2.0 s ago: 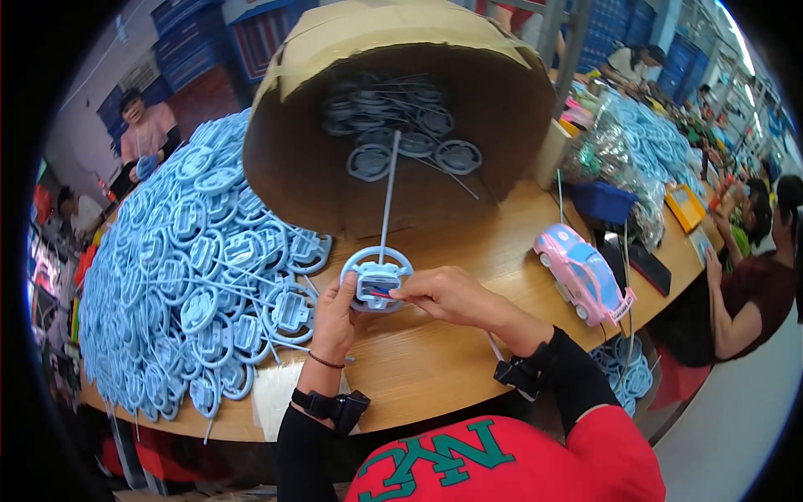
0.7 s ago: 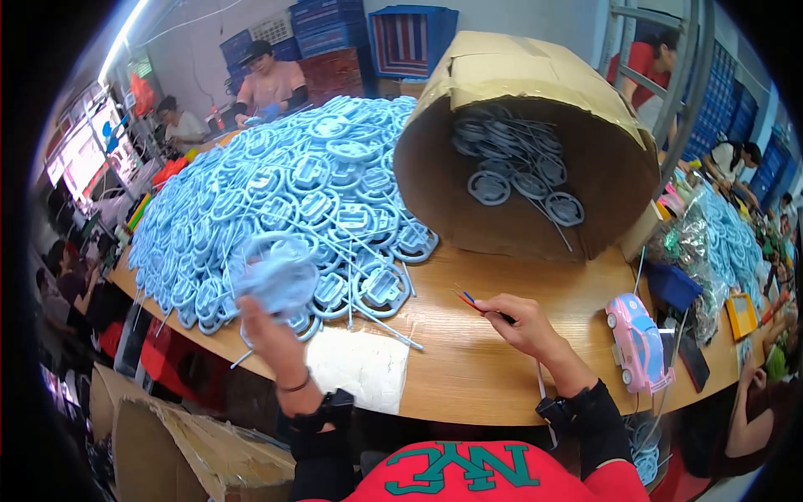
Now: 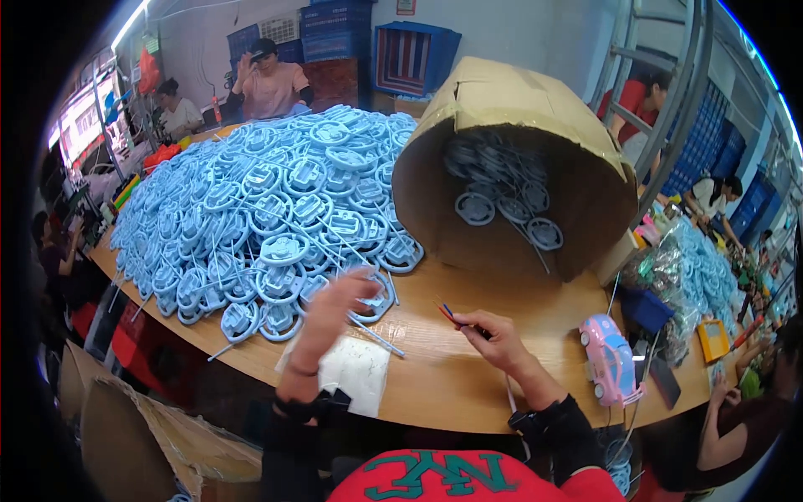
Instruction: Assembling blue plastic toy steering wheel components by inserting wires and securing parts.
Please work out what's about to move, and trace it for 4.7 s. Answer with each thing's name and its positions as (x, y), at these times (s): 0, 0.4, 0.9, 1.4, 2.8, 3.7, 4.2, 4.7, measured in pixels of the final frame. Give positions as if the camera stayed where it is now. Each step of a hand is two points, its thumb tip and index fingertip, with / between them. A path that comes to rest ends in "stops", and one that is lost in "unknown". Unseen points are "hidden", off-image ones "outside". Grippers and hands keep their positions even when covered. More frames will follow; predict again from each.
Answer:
red and blue test wires on a white cable: (457, 320) (465, 304) (469, 333) (467, 339) (467, 333) (467, 330) (469, 324) (458, 320)
bunch of blue toy steering wheels: (502, 182) (502, 182) (502, 182) (493, 215) (480, 223) (482, 223) (475, 219) (486, 234)
left hand: (351, 288)/(372, 282) (473, 295)/(486, 316) (473, 311)/(482, 328) (472, 324)/(481, 337) (475, 319)/(484, 335) (474, 316)/(484, 334) (471, 307)/(478, 328) (466, 306)/(472, 330)
right hand: (465, 328)/(457, 317) (474, 317)/(476, 286) (510, 184)/(517, 168) (468, 200)/(471, 189) (456, 168)/(459, 151) (469, 208)/(463, 194) (469, 242)/(453, 229) (494, 258)/(466, 247)

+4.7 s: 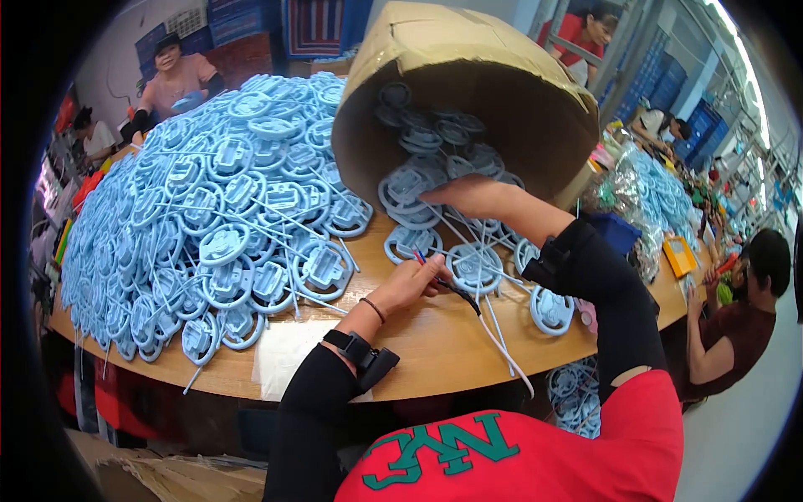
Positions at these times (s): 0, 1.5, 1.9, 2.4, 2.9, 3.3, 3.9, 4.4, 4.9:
red and blue test wires on a white cable: (433, 271) (454, 284) (441, 272) (451, 271) (452, 279) (540, 236) (525, 216) (555, 217) (496, 200)
blue toy steering wheel with antenna: (552, 309) (539, 258) (496, 256) (497, 253) (493, 245) (500, 302) (481, 291) (500, 306) (437, 271)
blue toy steering wheel with antenna: (408, 191) (378, 269) stops
left hand: (440, 256)/(449, 280) (461, 267)/(470, 294) (443, 251)/(464, 251) (452, 244)/(479, 267) (451, 248)/(478, 255) (465, 297)/(487, 278) (459, 283)/(462, 250) (463, 285)/(458, 240) (427, 257)/(434, 251)
right hand: (460, 199)/(427, 194) (539, 243)/(533, 197) (498, 240)/(491, 199) (502, 235)/(502, 213) (466, 297)/(462, 277) (536, 260)/(533, 244) (526, 236)/(520, 231) (550, 239)/(543, 228) (508, 218)/(506, 204)

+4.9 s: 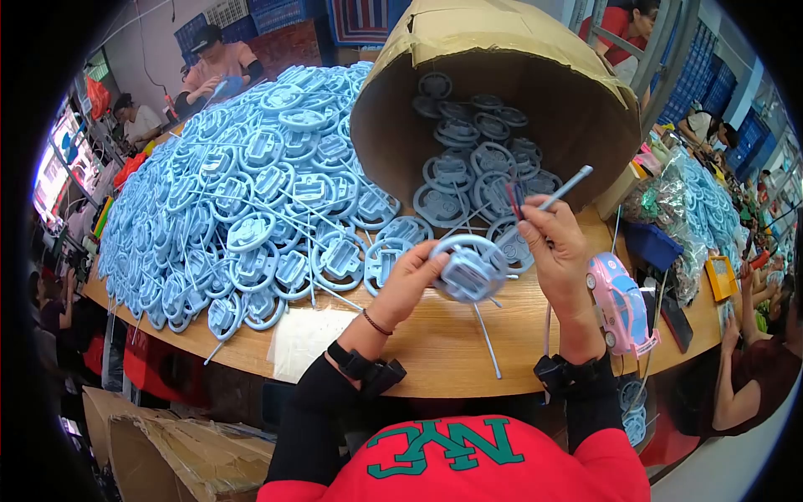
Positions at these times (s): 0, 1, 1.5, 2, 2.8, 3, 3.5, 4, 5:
red and blue test wires on a white cable: (516, 205) (441, 267) (435, 266) (458, 257) (460, 264) (465, 266) (456, 258) (442, 267) (453, 262)
blue toy steering wheel with antenna: (468, 269) (438, 253) (431, 252) (116, 425) hidden hidden hidden hidden hidden
blue toy steering wheel with antenna: (388, 265) (388, 265) (388, 265) (388, 265) (389, 287) (379, 246) (447, 241) (446, 254) (122, 395)
left hand: (444, 258)/(454, 252) (410, 242)/(421, 237) (404, 241)/(426, 242) (159, 447)/(117, 339) (402, 282)/(392, 252) (376, 236)/(369, 215) (424, 236)/(424, 228) (411, 244)/(421, 240) (161, 418)/(129, 312)
right hand: (527, 224)/(526, 209) (470, 283)/(446, 267) (460, 285)/(441, 266) (476, 278)/(463, 257) (474, 279)/(462, 259) (479, 284)/(468, 265) (481, 278)/(464, 260) (472, 285)/(450, 271) (473, 288)/(461, 266)

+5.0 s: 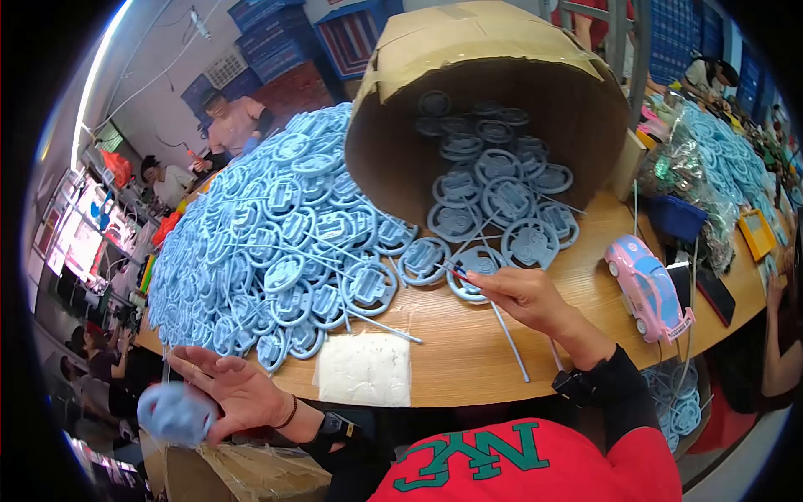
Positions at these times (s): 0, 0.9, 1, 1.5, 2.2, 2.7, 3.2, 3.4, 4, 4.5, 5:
red and blue test wires on a white cable: (463, 275) (480, 264) (480, 268) (500, 249) (501, 247) (473, 279) (466, 282) (461, 281) (453, 278) (469, 262) (500, 254)
blue toy steering wheel with antenna: (424, 261) (410, 250) (399, 242) (464, 271) (466, 278) (453, 265) (463, 267) (462, 267) (410, 260) hidden hidden
left hand: (212, 432)/(182, 350) (440, 272)/(416, 228) (441, 260)/(397, 218) (498, 289)/(469, 245) (461, 264)/(473, 262) (439, 254)/(446, 249) (438, 261)/(446, 254) (431, 259)/(447, 257) (366, 270)/(377, 263) (320, 332)/(310, 289) (458, 277)/(466, 258)
right hand: (487, 296)/(470, 277) (494, 285)/(481, 265) (493, 289)/(481, 268) (506, 271)/(500, 247) (511, 263)/(502, 243) (499, 290)/(480, 279) (494, 294)/(475, 282) (484, 296)/(469, 285) (477, 298)/(461, 285) (495, 281)/(485, 266) (511, 267)/(504, 249)

